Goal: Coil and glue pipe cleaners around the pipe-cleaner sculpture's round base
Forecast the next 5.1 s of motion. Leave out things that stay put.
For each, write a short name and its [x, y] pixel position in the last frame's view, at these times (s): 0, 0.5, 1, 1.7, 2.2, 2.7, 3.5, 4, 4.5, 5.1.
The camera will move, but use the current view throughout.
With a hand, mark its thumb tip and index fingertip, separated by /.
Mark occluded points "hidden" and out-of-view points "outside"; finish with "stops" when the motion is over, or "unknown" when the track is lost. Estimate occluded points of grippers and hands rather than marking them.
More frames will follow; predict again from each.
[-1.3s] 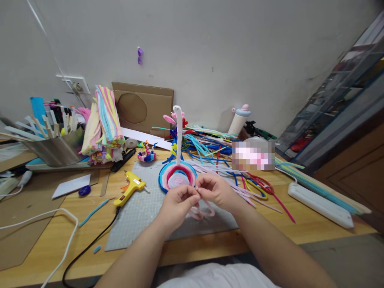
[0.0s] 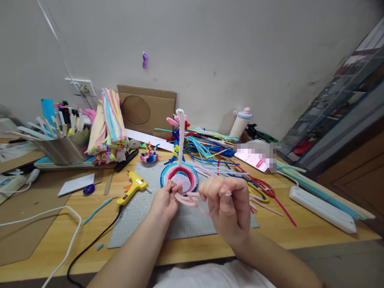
bunch of light pink pipe cleaners: [195, 201] [192, 197] [195, 190] [182, 217] [191, 203] [189, 205] [197, 203] [193, 183] [214, 217] [220, 207]
right hand: [225, 191]/[223, 196] [252, 208]/[245, 217] [242, 181]/[244, 188] [210, 204]/[207, 211] [231, 202]/[228, 207] [234, 200]/[232, 205] [243, 196]/[244, 200] [246, 178]/[249, 182] [264, 164]/[269, 169] [265, 146]/[271, 149]

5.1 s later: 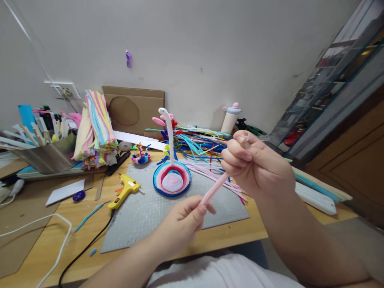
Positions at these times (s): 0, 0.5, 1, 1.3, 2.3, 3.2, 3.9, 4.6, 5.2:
bunch of light pink pipe cleaners: [204, 203] [198, 198] [200, 205] [192, 205] [189, 211] [194, 217] [193, 214] [195, 215] [197, 219]
left hand: [205, 205]/[214, 215] [197, 196]/[196, 208] [201, 205]/[199, 216] [193, 204]/[192, 216] [188, 210]/[184, 223] [193, 217]/[190, 227] [194, 213]/[191, 224] [197, 216]/[195, 226] [197, 220]/[190, 232]
right hand: [240, 141]/[247, 144] [233, 158]/[239, 158] [236, 168]/[240, 167] [251, 156]/[254, 148] [268, 154]/[265, 158] [201, 218]/[195, 220] [200, 221]/[200, 223] [205, 221]/[199, 217] [206, 222]/[205, 229]

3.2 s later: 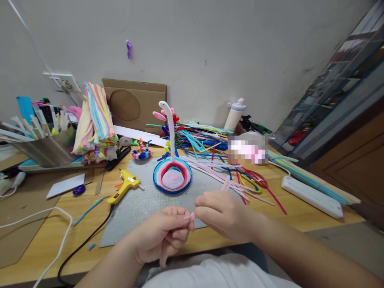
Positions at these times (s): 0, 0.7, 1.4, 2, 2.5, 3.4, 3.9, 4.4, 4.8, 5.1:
bunch of light pink pipe cleaners: [193, 216] [193, 213] [195, 214] [197, 219] [196, 213] [193, 213] [197, 216] [197, 201] [192, 201] [192, 203]
left hand: [193, 216]/[189, 227] [194, 213]/[190, 224] [197, 216]/[194, 226] [196, 219]/[189, 232] [194, 214]/[189, 227] [197, 210]/[192, 221] [187, 225]/[196, 225] [196, 202]/[192, 212] [193, 201]/[190, 210] [195, 207]/[192, 213]
right hand: [201, 218]/[195, 220] [199, 220]/[200, 222] [205, 221]/[199, 217] [205, 222]/[205, 229] [205, 221]/[199, 218] [201, 216]/[202, 223] [199, 221]/[204, 219] [206, 190]/[206, 199] [194, 205]/[191, 207] [195, 205]/[194, 206]

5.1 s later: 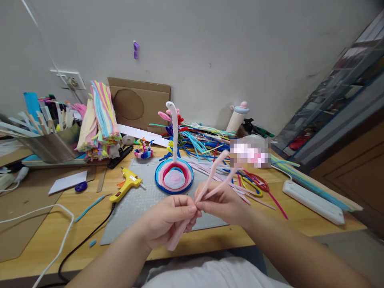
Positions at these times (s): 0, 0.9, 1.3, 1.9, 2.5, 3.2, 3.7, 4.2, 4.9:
bunch of light pink pipe cleaners: [196, 204] [196, 181] [194, 180] [184, 177] [182, 174] [190, 177] [179, 174] [168, 170] [162, 167]
left hand: [199, 207]/[195, 214] [200, 184]/[202, 189] [199, 185]/[198, 194] [186, 177]/[191, 178] [184, 176]/[190, 176] [192, 181]/[199, 182] [182, 172]/[183, 174] [172, 165]/[173, 168] [165, 162]/[166, 163]
right hand: [199, 206]/[198, 206] [195, 171]/[200, 175] [191, 179]/[195, 183] [192, 174]/[187, 174] [201, 175]/[193, 165] [211, 178]/[204, 180] [184, 186]/[182, 189] [183, 191]/[184, 201] [179, 195]/[174, 206]

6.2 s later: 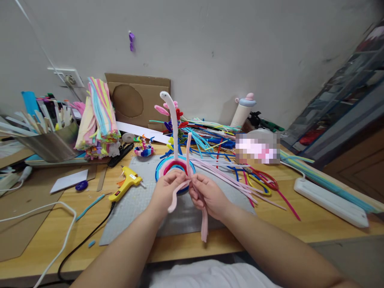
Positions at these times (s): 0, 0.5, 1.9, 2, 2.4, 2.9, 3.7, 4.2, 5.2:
left hand: [187, 175]/[190, 180] [191, 181]/[189, 179] [195, 187]/[193, 184] [194, 185]/[192, 184] [194, 182]/[190, 185] [190, 178]/[187, 180] [193, 185]/[196, 184] [195, 190]/[199, 188] [190, 186]/[193, 185]
right hand: [192, 178]/[193, 185] [193, 180]/[193, 187] [193, 184]/[188, 186] [193, 182]/[191, 187] [190, 186]/[190, 189] [189, 182]/[189, 189] [193, 184]/[193, 188] [195, 188]/[194, 190] [195, 188]/[197, 194]

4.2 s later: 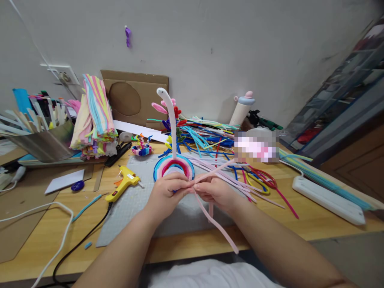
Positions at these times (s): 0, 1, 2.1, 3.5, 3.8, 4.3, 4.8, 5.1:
bunch of light pink pipe cleaners: [193, 185] [190, 186] [189, 185] [187, 189] [186, 194] stops
left hand: [194, 190]/[198, 187] [189, 186]/[191, 184] [189, 179]/[185, 184] [190, 179]/[188, 185] [189, 176]/[186, 182] stops
right hand: [193, 187]/[192, 190] [194, 188]/[195, 194] [186, 185]/[189, 191] [191, 180]/[189, 186] [186, 185]/[185, 190] [186, 188]/[183, 189] [188, 188]/[184, 187] [188, 188]/[186, 186]

